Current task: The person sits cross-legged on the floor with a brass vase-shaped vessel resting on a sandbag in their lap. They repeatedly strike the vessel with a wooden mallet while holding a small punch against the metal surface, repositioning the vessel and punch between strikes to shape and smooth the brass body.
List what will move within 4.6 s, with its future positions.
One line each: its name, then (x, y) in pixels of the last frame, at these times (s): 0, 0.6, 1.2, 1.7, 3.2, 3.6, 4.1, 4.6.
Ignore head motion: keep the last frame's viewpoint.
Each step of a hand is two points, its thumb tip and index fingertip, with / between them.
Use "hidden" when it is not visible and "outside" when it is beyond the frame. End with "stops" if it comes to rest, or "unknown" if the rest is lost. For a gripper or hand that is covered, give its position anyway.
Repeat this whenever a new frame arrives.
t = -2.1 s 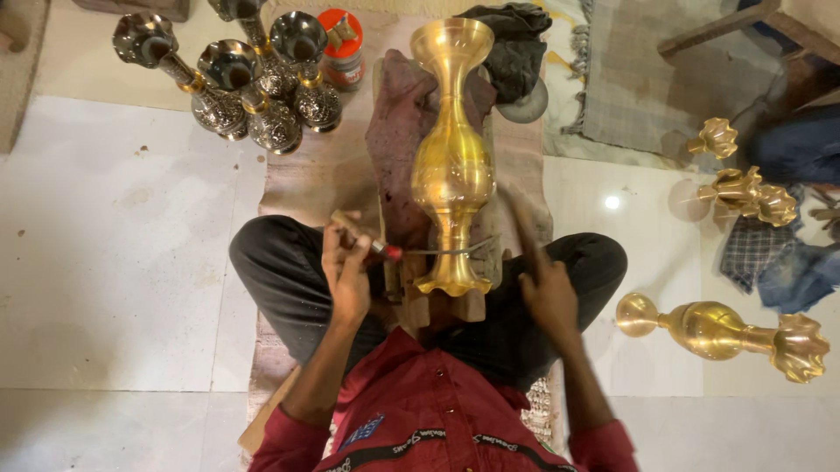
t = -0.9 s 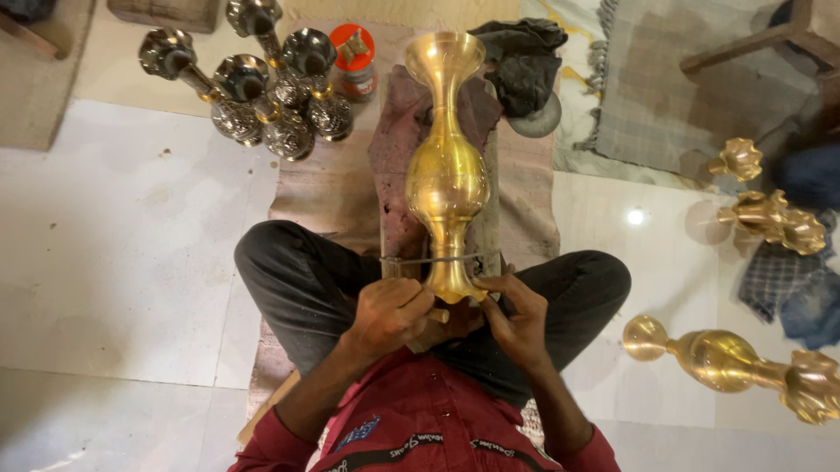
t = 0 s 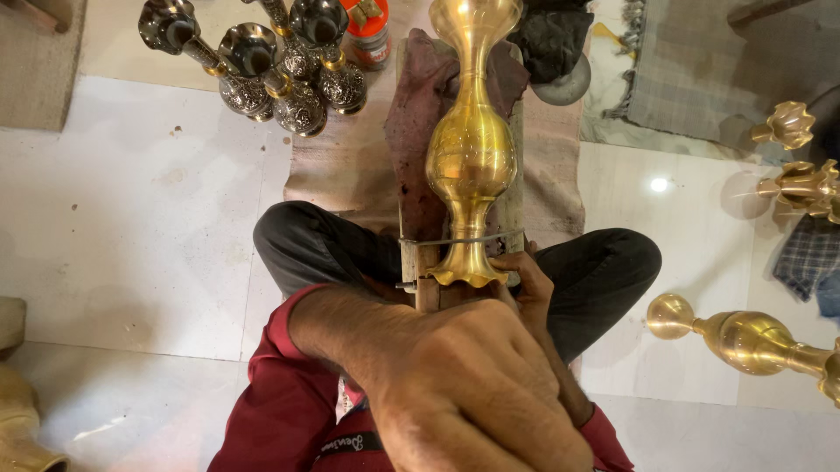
wooden mallet stick: hidden hidden (527, 223) (567, 200) (648, 191) (638, 202) (569, 199) (644, 173)
small engraving punch: (428, 297) (401, 301) (390, 158) (489, 128) (531, 166) stops
left hand: outside (432, 247)/(456, 251) (394, 169)/(389, 165) (496, 154)/(492, 129) (511, 181)/(553, 153) (506, 178)/(552, 141) (498, 183)/(537, 146) (504, 183)/(547, 147)
right hand: (491, 271)/(492, 262) (525, 284)/(519, 253) (521, 233)/(536, 209) (554, 252)/(570, 220) (580, 241)/(624, 205) (607, 236)/(655, 204) (569, 240)/(591, 192) (608, 213)/(659, 175)

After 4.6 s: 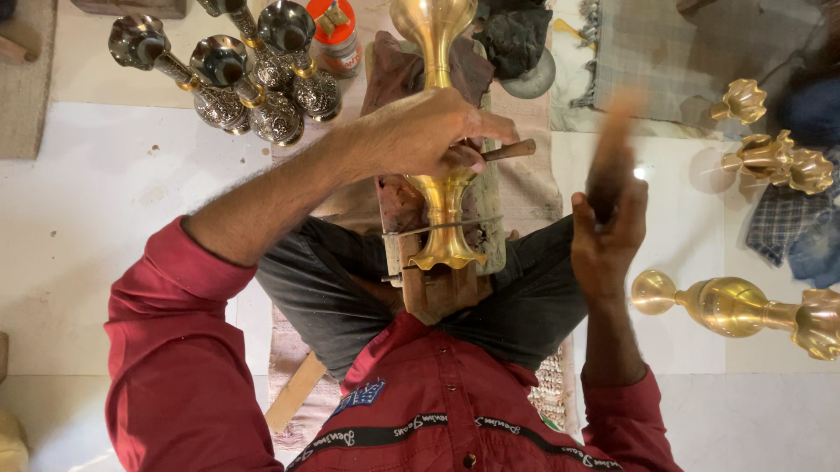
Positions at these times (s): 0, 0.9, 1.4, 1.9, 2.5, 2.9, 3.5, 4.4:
wooden mallet stick: (613, 155) (633, 157) (683, 134) (580, 146) (587, 151) (533, 150) (533, 168) (557, 148)
small engraving punch: (500, 153) (493, 158) (482, 150) (470, 156) (463, 155) (445, 142) (481, 138) (478, 146)
left hand: (481, 175)/(518, 136) (467, 171)/(507, 144) (468, 170)/(500, 131) (455, 169)/(482, 140) (439, 164)/(467, 143) (434, 148)/(455, 127) (475, 164)/(494, 120) (462, 168)/(487, 122)
right hand: (583, 197)/(627, 155) (582, 199)/(603, 165) (584, 191)/(604, 161) (577, 198)/(605, 149) (582, 189)/(583, 144) (575, 208)/(581, 153) (553, 219)/(556, 171) (602, 186)/(616, 142)

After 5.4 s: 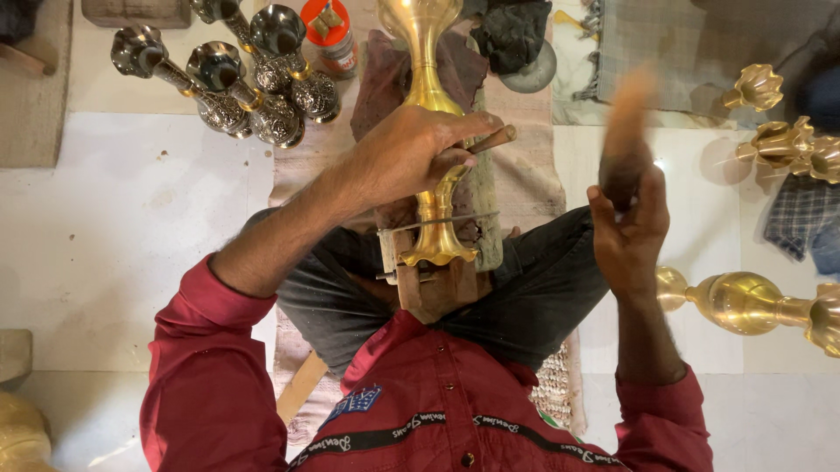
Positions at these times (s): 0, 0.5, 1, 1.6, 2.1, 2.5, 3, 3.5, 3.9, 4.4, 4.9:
wooden mallet stick: (626, 138) (643, 130) (616, 177) (527, 159) (535, 115) (543, 114) (532, 118) (543, 119) (640, 103) (531, 137) (603, 79)
small engraving punch: (484, 143) (488, 144) (492, 145) (468, 139) (469, 138) (474, 139) (476, 143) (481, 142) (485, 142) (473, 138) (456, 138)
left hand: (471, 166)/(501, 121) (479, 170)/(510, 120) (477, 164)/(508, 122) (459, 162)/(477, 116) (460, 160)/(478, 113) (465, 163)/(478, 118) (471, 165)/(488, 116) (472, 166)/(499, 120) (476, 165)/(503, 115) (460, 158)/(486, 119) (452, 163)/(461, 124)
right hand: (598, 190)/(631, 145) (589, 193)/(612, 153) (595, 201)/(621, 169) (554, 212)/(558, 161) (594, 157)/(605, 106) (588, 159)/(589, 119) (581, 161)/(597, 112) (582, 169)/(600, 122) (583, 176)/(602, 129) (559, 193)/(563, 140) (579, 152)/(610, 94)

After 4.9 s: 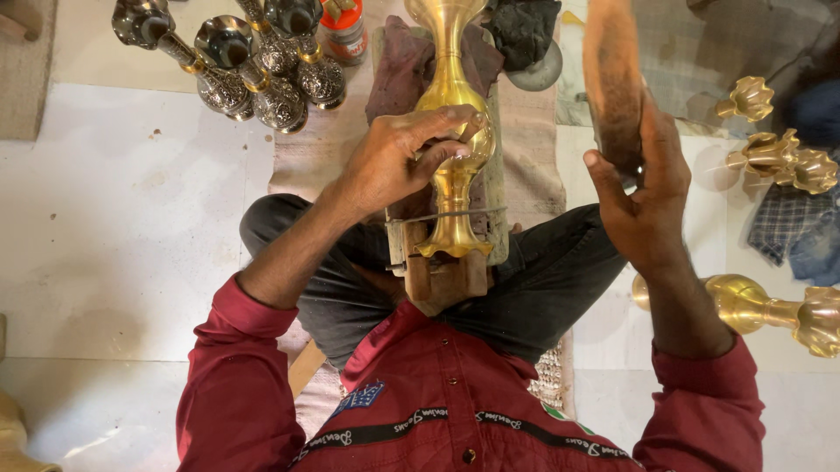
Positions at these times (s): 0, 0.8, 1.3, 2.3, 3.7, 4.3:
wooden mallet stick: (616, 81) (521, 114) (531, 111) (550, 111) (490, 96) (506, 100)
small engraving punch: (466, 132) (471, 138) (477, 137) (486, 137) (450, 130) (455, 133)
left hand: (460, 156)/(472, 118) (464, 153)/(482, 117) (466, 155)/(486, 118) (472, 157)/(495, 115) (449, 152)/(454, 126) (452, 156)/(460, 120)
right hand: (587, 152)/(623, 96) (589, 148)/(595, 103) (584, 155)/(595, 107) (589, 166)/(610, 121) (571, 141)/(549, 91) (576, 141)/(576, 81)

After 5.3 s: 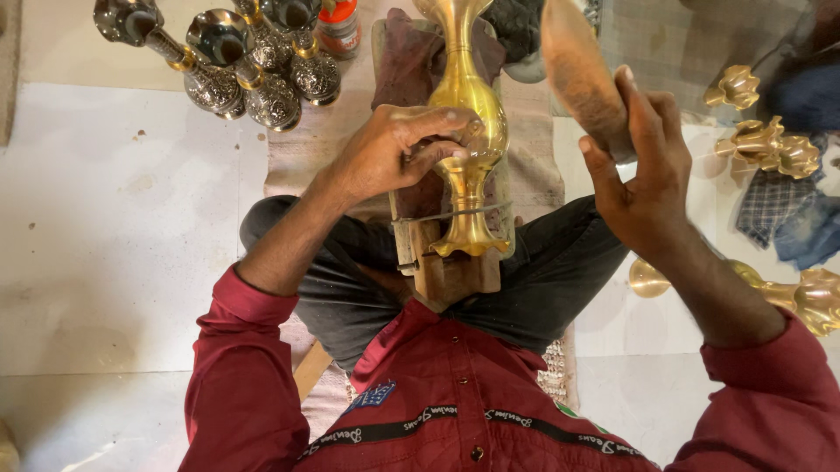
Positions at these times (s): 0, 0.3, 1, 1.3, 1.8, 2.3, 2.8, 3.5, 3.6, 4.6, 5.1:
wooden mallet stick: (584, 79) (520, 120) (548, 115) (533, 119) (529, 146) (529, 154) (541, 152) (602, 150) (608, 156) (526, 137) (516, 158)
small engraving punch: (466, 132) (468, 135) (472, 141) (469, 141) (452, 113) (490, 161) (500, 169) (495, 168) (495, 169) (478, 168) (473, 162)
left hand: (454, 151)/(467, 118) (460, 154)/(468, 131) (447, 154)/(468, 129) (449, 152)/(473, 124) (451, 134)/(464, 96) (480, 180)/(507, 151) (481, 181)/(524, 155) (483, 185)/(510, 148) (485, 185)/(511, 150) (464, 181)/(487, 149) (455, 181)/(474, 163)
right hand: (589, 143)/(600, 88) (599, 139)/(600, 96) (602, 151)/(610, 113) (606, 162)/(614, 118) (573, 198)/(578, 145) (560, 204)/(567, 157) (568, 203)/(579, 157) (582, 192)/(626, 152) (579, 192)/(624, 154) (575, 184)/(567, 140) (580, 183)/(575, 144)

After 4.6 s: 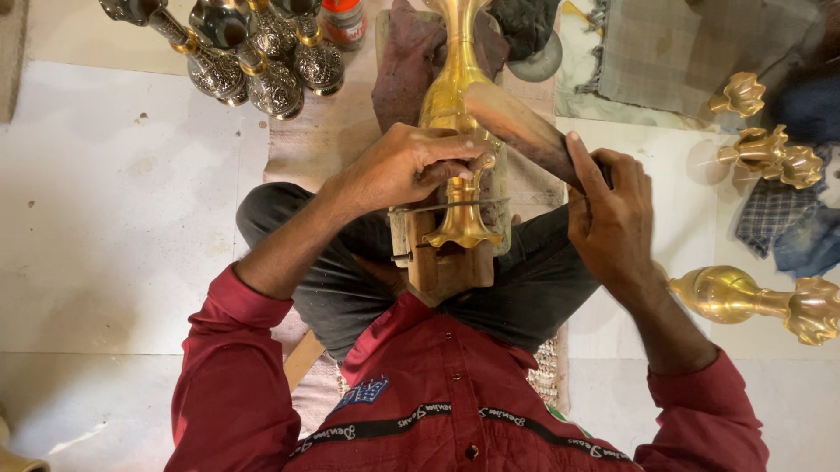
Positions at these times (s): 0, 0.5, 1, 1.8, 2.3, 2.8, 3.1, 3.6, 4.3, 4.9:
wooden mallet stick: (528, 135) (516, 155) (538, 128) (517, 129) (495, 100) (495, 111) (512, 92) (526, 93) (534, 99) (506, 117)
small engraving punch: (478, 164) (473, 158) (468, 153) (460, 145) (459, 142) (458, 144) (461, 140) (464, 141) stops
left hand: (463, 177)/(487, 146) (454, 177)/(474, 159) (447, 171)/(469, 142) (459, 168)/(459, 125) (450, 169)/(455, 123) (455, 168)/(457, 128) (457, 167)/(457, 126) (457, 167)/(461, 131) (455, 169)/(465, 138) (452, 166)/(462, 138)
right hand: (574, 185)/(568, 139) (579, 183)/(575, 142) (581, 169)/(583, 117) (584, 151)/(565, 112) (561, 134)/(546, 74) (567, 132)/(539, 89) (569, 134)/(563, 79) (570, 147)/(552, 93) (568, 150)/(553, 99) (578, 145)/(559, 108)

